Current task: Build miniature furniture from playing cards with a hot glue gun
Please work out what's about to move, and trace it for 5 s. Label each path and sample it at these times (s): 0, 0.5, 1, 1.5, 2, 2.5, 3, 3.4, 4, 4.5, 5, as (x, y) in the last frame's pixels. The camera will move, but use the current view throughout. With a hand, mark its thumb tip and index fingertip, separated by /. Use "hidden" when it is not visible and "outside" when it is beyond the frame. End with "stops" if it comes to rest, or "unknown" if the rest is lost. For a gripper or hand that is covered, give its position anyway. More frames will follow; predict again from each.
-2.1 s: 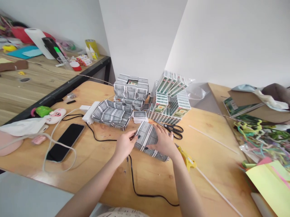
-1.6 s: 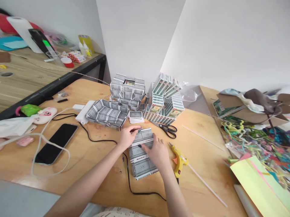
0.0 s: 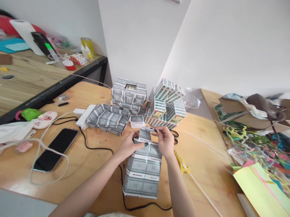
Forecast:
gray patterned playing-card furniture panel: (143, 166) (144, 165) (140, 136) (139, 138) (143, 144) (142, 148) stops
left hand: (145, 143)/(142, 132) (150, 152)/(147, 131) (151, 148)/(159, 134) (153, 151)/(147, 143) (159, 166)/(160, 147) (152, 150)/(156, 143) (150, 150)/(155, 144) (152, 150)/(155, 144) (149, 149)/(153, 147) (147, 150)/(152, 147) (147, 147)/(151, 149)
right hand: (157, 131)/(155, 130) (162, 133)/(161, 134) (157, 145)/(159, 137) (158, 151)/(162, 138) (158, 159)/(157, 145) (153, 161)/(156, 144) (152, 163)/(156, 145) (154, 163)/(156, 146) (154, 164)/(156, 145) (154, 163)/(155, 144) (150, 161)/(148, 149)

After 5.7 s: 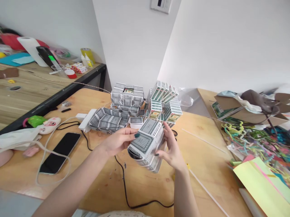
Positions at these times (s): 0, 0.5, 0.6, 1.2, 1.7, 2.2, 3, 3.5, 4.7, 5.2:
gray patterned playing-card furniture panel: (147, 145) (146, 160) stops
left hand: (141, 137)/(145, 138) (141, 134)/(141, 138) (142, 132)/(143, 136) (142, 136)/(145, 134) (137, 132)/(140, 133) (141, 132)/(142, 133) stops
right hand: (157, 154)/(164, 124) (149, 140)/(153, 134) (150, 139)/(155, 134) (148, 136)/(144, 134) stops

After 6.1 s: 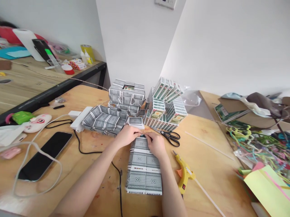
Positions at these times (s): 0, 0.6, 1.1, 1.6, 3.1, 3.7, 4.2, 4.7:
left hand: (141, 135)/(145, 134) (140, 134)/(145, 133) (140, 134)/(144, 133) (140, 132)/(139, 138) (139, 135)/(144, 135) stops

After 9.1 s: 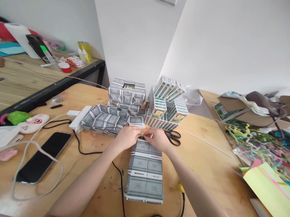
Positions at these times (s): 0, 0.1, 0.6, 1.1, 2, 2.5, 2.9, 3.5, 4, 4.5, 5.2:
right hand: (146, 137)/(144, 139) (146, 137)/(143, 139) (146, 136)/(142, 139) (149, 138)/(146, 139) (150, 138)/(146, 140) (150, 138)/(146, 141) (150, 139)/(150, 143) stops

